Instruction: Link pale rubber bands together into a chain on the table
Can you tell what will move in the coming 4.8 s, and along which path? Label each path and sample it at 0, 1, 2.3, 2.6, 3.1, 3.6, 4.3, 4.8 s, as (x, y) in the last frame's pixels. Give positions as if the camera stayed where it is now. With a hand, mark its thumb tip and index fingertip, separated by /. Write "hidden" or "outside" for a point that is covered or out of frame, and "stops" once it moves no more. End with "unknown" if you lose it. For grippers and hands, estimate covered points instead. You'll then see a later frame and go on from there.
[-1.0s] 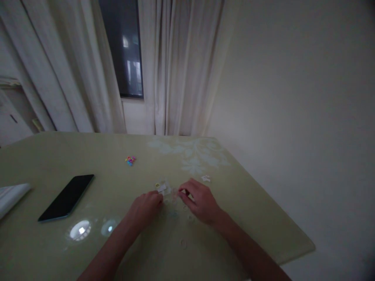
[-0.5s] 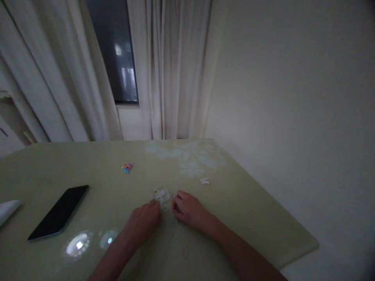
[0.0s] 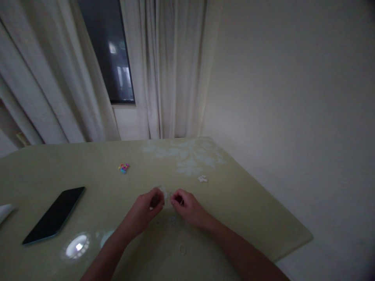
bunch of lilac rubber bands: hidden hidden (168, 197) (168, 195) (159, 188) (160, 192) hidden hidden
left hand: (163, 202)/(163, 203) (163, 194)/(160, 195) (169, 197)/(170, 194) (165, 195)/(168, 189) (157, 200)/(155, 183) (154, 198)/(155, 200) (164, 207)/(165, 212) (169, 202)/(170, 202)
right hand: (172, 201)/(172, 202) (173, 195)/(170, 194) (168, 197)/(170, 197) (171, 196)/(171, 196) (160, 185)/(159, 185) (173, 189)/(173, 188) (180, 201)/(179, 200) (171, 203)/(172, 200)

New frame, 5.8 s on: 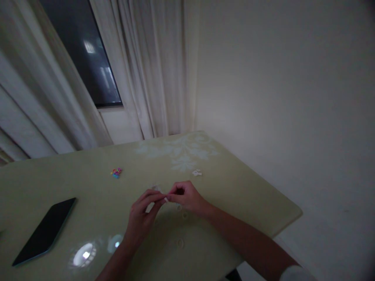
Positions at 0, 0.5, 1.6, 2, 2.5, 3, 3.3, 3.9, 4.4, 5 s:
bunch of whitish rubber bands: (166, 200) (160, 194) (166, 197) (165, 193) (166, 190) (157, 188) (157, 191) (156, 192) (156, 192) hidden
left hand: (164, 199)/(166, 198) (161, 192)/(160, 190) (166, 198)/(166, 195) (165, 195)/(165, 191) (164, 191)/(165, 186) (157, 198)/(149, 183) (154, 199)/(149, 183) (141, 223)/(145, 223) (151, 213)/(150, 218) (164, 196)/(164, 194)
right hand: (164, 198)/(169, 198) (183, 211)/(181, 210) (166, 204)/(169, 198) (165, 197)/(165, 194) (167, 192)/(168, 191) (157, 185)/(155, 183) (158, 187)/(156, 189) (170, 195)/(172, 194) (168, 199)/(169, 198) (165, 194)/(167, 191)

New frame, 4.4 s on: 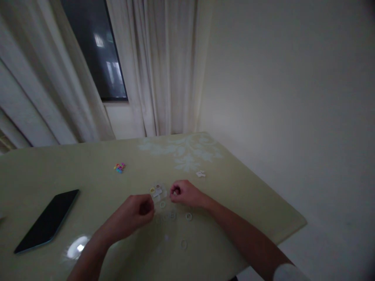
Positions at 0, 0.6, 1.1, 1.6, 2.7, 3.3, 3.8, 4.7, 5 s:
pale pink rubber band: (184, 245) (184, 245) (184, 245) (184, 245) (184, 245) (181, 225) (179, 210) hidden hidden
white rubber band: (189, 216) (189, 216) (189, 216) (189, 216) (189, 216) (186, 216) (185, 203) (180, 203) (181, 204)
bunch of pink rubber bands: (171, 196) (170, 191) (164, 191) (158, 186) stops
left hand: (152, 211)/(152, 216) (168, 194)/(167, 192) (167, 193)/(164, 188) (152, 184)/(150, 183) (158, 197)/(159, 195) (177, 242)/(181, 245) (177, 208)/(180, 208) (177, 202)/(178, 204) (178, 203)/(178, 205)
right hand: (170, 198)/(171, 197) (167, 193)/(170, 190) (165, 194)/(165, 191) (165, 184)/(164, 183) (179, 196)/(177, 195) (188, 218)/(186, 216) (186, 206)/(186, 204) (178, 204)/(180, 202) (178, 205)/(180, 205)

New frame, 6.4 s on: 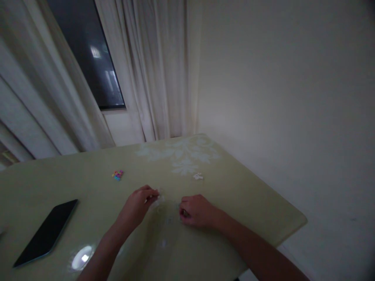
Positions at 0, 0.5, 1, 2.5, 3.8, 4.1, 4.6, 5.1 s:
left hand: (157, 196)/(161, 198) (159, 212)/(163, 218) (164, 207)/(167, 212) (166, 204)/(165, 200) (144, 203)/(156, 199) (152, 209)/(156, 214) (151, 222)/(153, 226) (158, 221)/(165, 220)
right hand: (182, 218)/(182, 216) (186, 219)/(185, 217) (192, 209)/(190, 208) (165, 203)/(167, 202) (175, 193)/(175, 192) (179, 202)/(179, 201) (183, 207)/(180, 206) (173, 220)/(171, 217)

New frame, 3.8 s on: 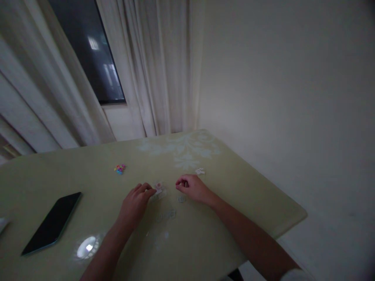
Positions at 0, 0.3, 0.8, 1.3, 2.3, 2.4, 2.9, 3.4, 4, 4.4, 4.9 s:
bunch of pale blue rubber bands: (171, 212) (171, 212) (171, 212) (171, 212) hidden hidden (175, 199) (176, 196) (171, 199) (172, 201) (170, 197)
left hand: (146, 197)/(157, 193) (154, 203)/(158, 207) (153, 215)/(155, 219) (160, 214)/(166, 213) (165, 213)/(170, 217) (165, 215)/(170, 215) (163, 209)/(167, 214) (167, 206)/(170, 208) (170, 200)/(172, 200) (172, 201)/(171, 202) (169, 198)/(170, 195)
right hand: (177, 188)/(176, 187) (181, 196)/(180, 195) (184, 201)/(181, 200) (175, 213)/(173, 211) (172, 225)/(174, 215) (173, 222)/(175, 212) (177, 203)/(178, 199) (178, 199)/(178, 196) (175, 199)/(174, 195) stops

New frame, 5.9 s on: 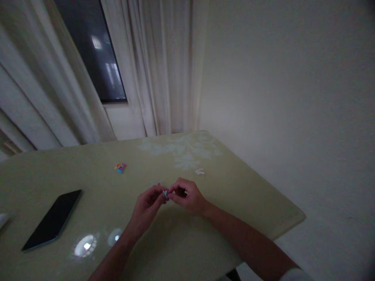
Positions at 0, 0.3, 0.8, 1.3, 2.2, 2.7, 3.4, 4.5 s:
right hand: (168, 196)/(169, 194) (167, 197)/(169, 194) (167, 195)/(168, 193) (169, 194)/(169, 193) (168, 188)/(169, 192) (164, 197)/(168, 193) (169, 190)/(173, 190) (166, 195)/(167, 194)

